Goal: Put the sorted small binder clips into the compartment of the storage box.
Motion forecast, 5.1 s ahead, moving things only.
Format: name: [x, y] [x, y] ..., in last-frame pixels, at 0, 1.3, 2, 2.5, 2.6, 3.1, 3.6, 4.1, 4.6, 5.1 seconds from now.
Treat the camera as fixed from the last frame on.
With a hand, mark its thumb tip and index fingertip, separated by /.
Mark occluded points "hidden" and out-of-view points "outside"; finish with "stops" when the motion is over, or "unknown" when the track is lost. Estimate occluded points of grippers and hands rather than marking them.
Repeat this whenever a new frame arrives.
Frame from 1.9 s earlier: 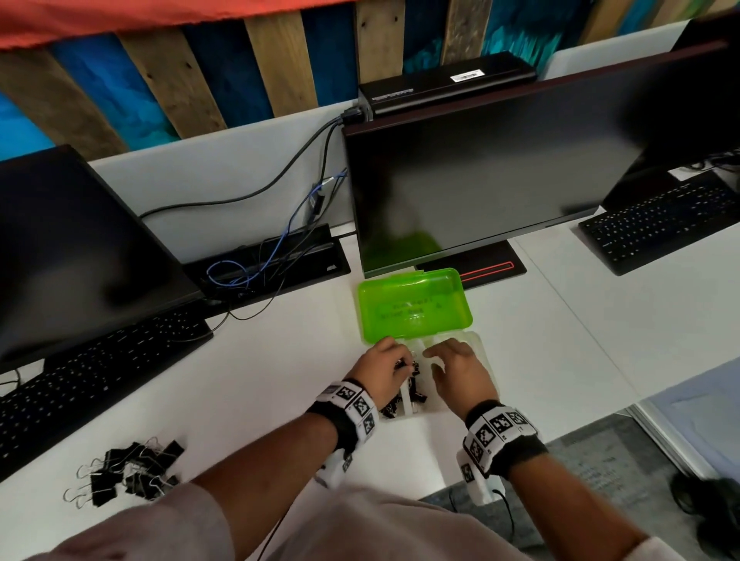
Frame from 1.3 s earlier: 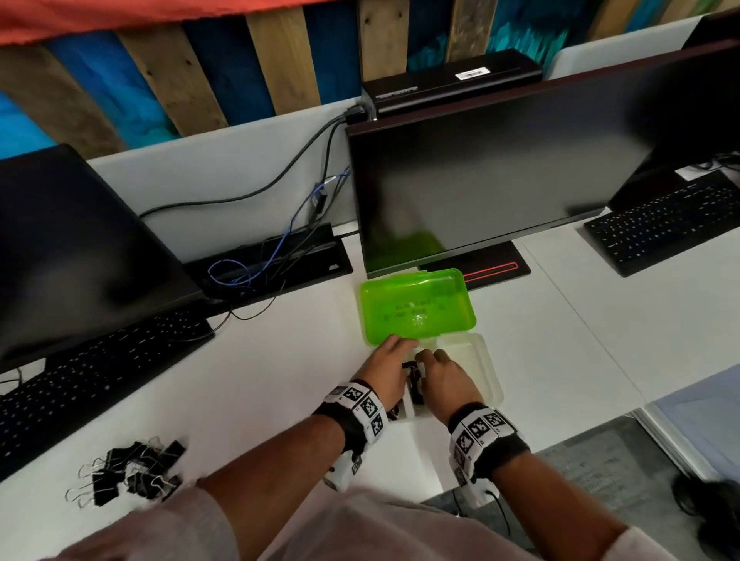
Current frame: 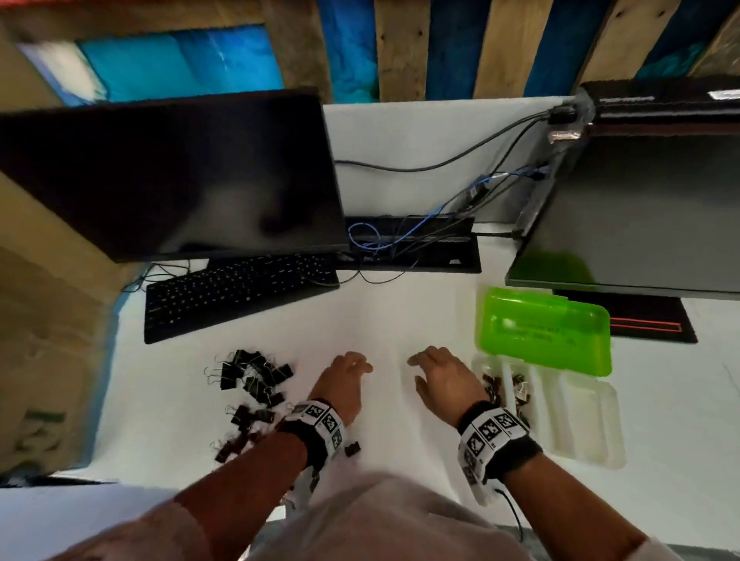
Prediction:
small black binder clips: hidden [345, 426] [413, 434] [397, 429] [401, 428] [448, 401] [521, 378] [522, 381] [529, 397] hidden
small black binder clips: hidden [325, 445] [361, 419] [332, 426] [336, 428] [365, 412] [393, 406] [450, 389] [518, 381] [533, 376]
left hand: [353, 382]/[371, 368] [313, 443]/[326, 437] [348, 402]/[365, 389] [312, 416]/[332, 412] [316, 418]/[338, 415] [363, 392]/[372, 395] [395, 385]/[406, 389] [450, 376]/[462, 380] [528, 372]/[533, 370] [518, 361]/[536, 364]
right hand: [420, 381]/[410, 363] [356, 420]/[340, 414] [423, 430]/[416, 436] [411, 421]/[399, 423] [414, 420]/[402, 423] [458, 402]/[451, 395] [528, 385]/[526, 380] [534, 388]/[527, 387] [535, 399]/[529, 396] [551, 399]/[542, 386]

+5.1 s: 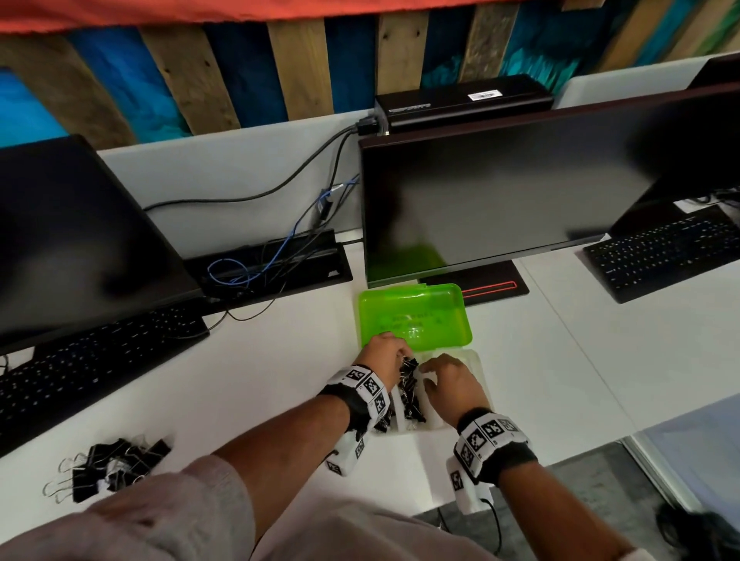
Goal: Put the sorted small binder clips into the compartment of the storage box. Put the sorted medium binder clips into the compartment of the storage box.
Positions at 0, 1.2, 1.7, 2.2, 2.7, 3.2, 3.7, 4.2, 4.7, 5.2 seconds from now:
small black binder clip: hidden hidden hidden [200, 494] [282, 405] [401, 368] hidden hidden hidden hidden
bunch of medium black binder clips: [117, 538] [117, 538] [117, 538] [117, 538] [117, 538] [117, 538] [117, 538] [126, 536] [140, 537] [140, 538]
left hand: [392, 357]/[409, 354] [188, 489]/[206, 456] [167, 509]/[180, 492] [128, 503]/[145, 452] [160, 504]/[170, 474] [222, 468]/[238, 454] [184, 482]/[196, 462] outside/[75, 521] outside/[100, 512] outside/[83, 544]
right hand: [427, 382]/[419, 372] [257, 456]/[246, 447] [213, 488]/[205, 479] [212, 484]/[187, 479] [286, 406]/[286, 408] [407, 369]/[409, 367] [342, 369]/[355, 370] [169, 514]/[151, 499] [169, 519]/[144, 488] [147, 560]/[113, 508]

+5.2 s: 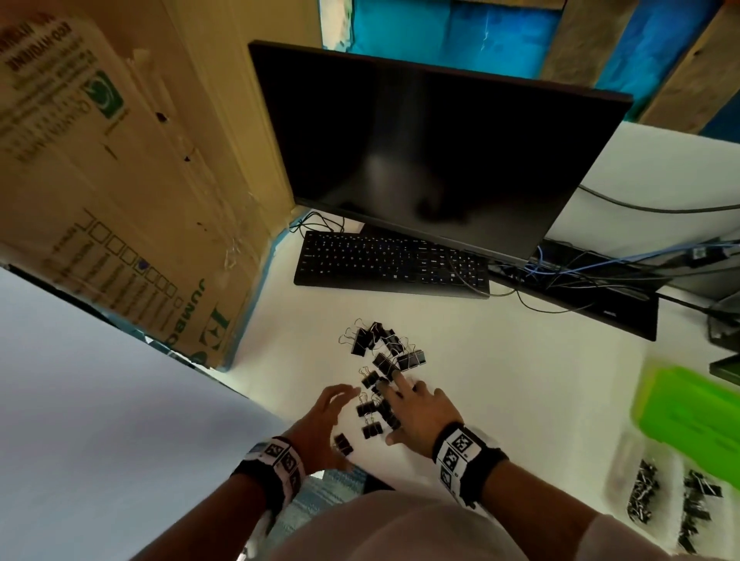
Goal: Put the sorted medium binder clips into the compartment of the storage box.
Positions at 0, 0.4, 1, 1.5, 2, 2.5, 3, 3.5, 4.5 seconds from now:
bunch of medium black binder clips: [377, 412] [375, 420] [446, 420] [509, 436] [664, 475] outside [732, 539] outside [717, 524]
medium black binder clip: hidden hidden hidden hidden [678, 427] [702, 425] stops
left hand: [355, 466]/[359, 388] [363, 458]/[374, 374] [442, 441]/[447, 420] [508, 440]/[511, 425] [658, 480]/[663, 461] outside [728, 524]/outside outside [718, 491]/[735, 508]
right hand: [387, 436]/[382, 380] [410, 426]/[376, 400] [473, 450]/[458, 422] [540, 474]/[537, 465] [710, 518]/[717, 513] outside outside outside outside

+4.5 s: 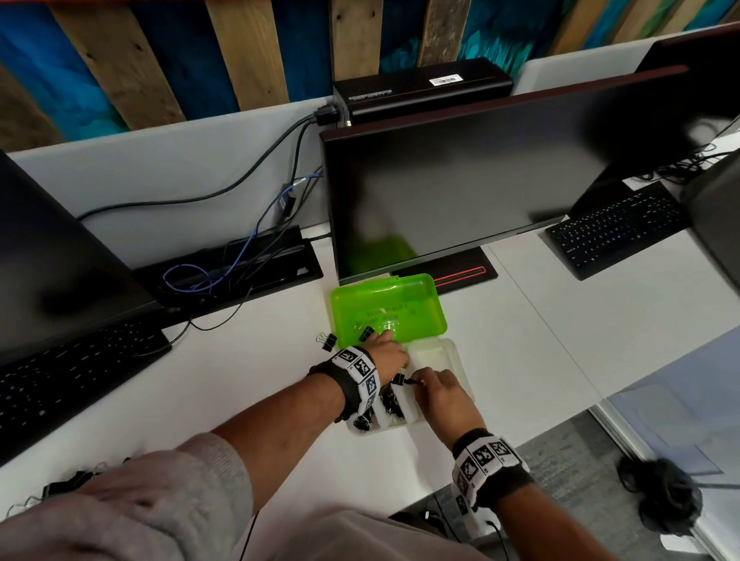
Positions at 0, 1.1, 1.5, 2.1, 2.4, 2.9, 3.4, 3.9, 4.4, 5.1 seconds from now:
medium black binder clip: [236, 430] [236, 430] [236, 430] [236, 430] [236, 430] [236, 430] [217, 452] [236, 464] [369, 357] hidden
medium black binder clip: [328, 342] [328, 342] [328, 342] [328, 342] [330, 359] [264, 382] [202, 437] [223, 440] [224, 449] [411, 370]
medium black binder clip: [367, 334] [366, 332] [366, 331] [329, 339] [313, 349] [283, 366] [270, 383] [256, 401] [242, 419] [410, 362]
left hand: [387, 362]/[405, 360] [382, 351]/[404, 350] [355, 327]/[368, 330] [319, 332]/[331, 313] [335, 344]/[333, 336] [269, 376]/[282, 380] [210, 433]/[228, 405] [266, 440]/[252, 430] [235, 424]/[255, 415] [405, 373]/[417, 352]
right hand: [416, 387]/[415, 381] [412, 400]/[411, 389] [408, 377]/[416, 386] [384, 386]/[381, 373] [387, 370]/[384, 365] [304, 429]/[287, 421] [257, 438]/[233, 430] [278, 449]/[273, 450] [393, 356]/[394, 349] [421, 396]/[421, 391]

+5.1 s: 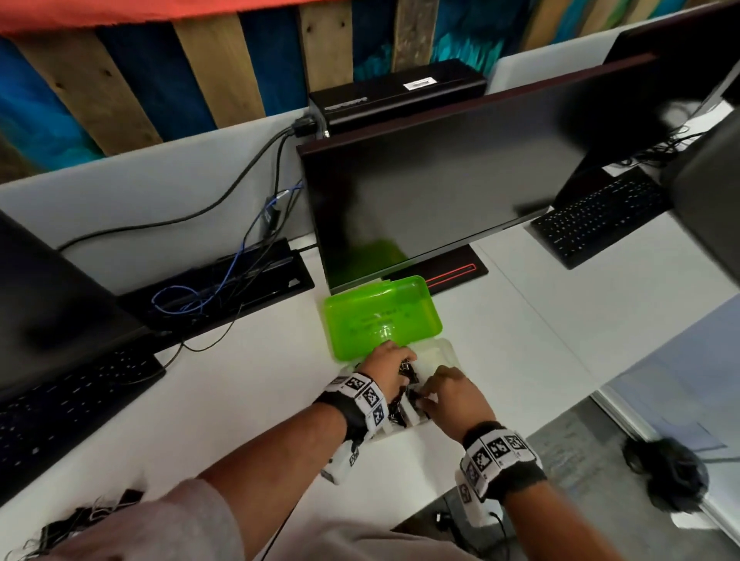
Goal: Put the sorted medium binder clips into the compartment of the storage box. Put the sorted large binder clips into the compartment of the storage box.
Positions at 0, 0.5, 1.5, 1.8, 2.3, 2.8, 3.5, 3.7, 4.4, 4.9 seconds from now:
bunch of large black binder clips: [64, 530] [64, 530] [64, 530] [64, 530] [64, 530] [57, 537] [133, 516] [141, 508] [68, 552] [103, 546]
bunch of large black binder clips: [116, 507] [116, 507] [116, 507] [116, 507] [116, 507] [118, 530] [163, 492] [170, 495] [231, 468] [221, 488]
left hand: [404, 377]/[414, 355] [408, 367]/[416, 345] [402, 371]/[412, 367] [393, 384]/[408, 374] [148, 479]/[135, 442] [53, 534]/[25, 526] [121, 534]/[118, 512] [131, 525]/[131, 508] [144, 510]/[150, 508] [74, 549]/[58, 546]
right hand: [421, 399]/[421, 394] [402, 398]/[406, 369] [424, 394]/[415, 372] [422, 388]/[417, 382] [258, 440]/[247, 437] [84, 553]/[68, 525] [133, 502]/[129, 504] [141, 506]/[137, 511] [218, 478]/[233, 472] [198, 489]/[187, 459]

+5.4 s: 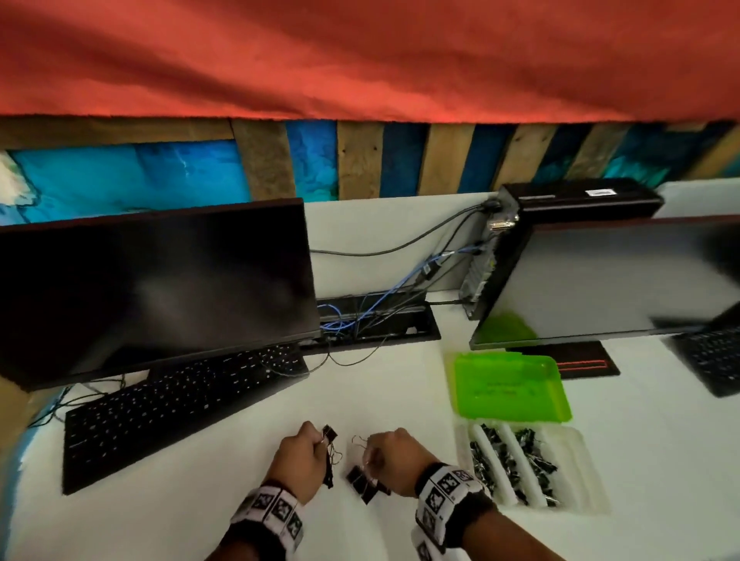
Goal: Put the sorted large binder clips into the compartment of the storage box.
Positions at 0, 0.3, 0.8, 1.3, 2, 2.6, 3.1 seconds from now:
bunch of large black binder clips: [328, 453] [462, 413] [581, 439] [587, 436] [581, 433] [570, 440] [562, 447]
bunch of large black binder clips: [364, 480] [484, 434] [583, 470] [583, 468] [587, 472] [585, 476] [582, 482]
left hand: [325, 439]/[320, 448] [464, 401]/[458, 403] [580, 431]/[574, 432] [584, 433]/[588, 435] [573, 420]/[593, 412] [560, 426]/[566, 429] [462, 398]/[443, 369]
right hand: [374, 464]/[368, 467] [507, 427]/[499, 425] [609, 460]/[600, 461] [594, 462]/[589, 463] [589, 482]/[580, 454] [577, 444]/[568, 430] [568, 447]/[573, 451]

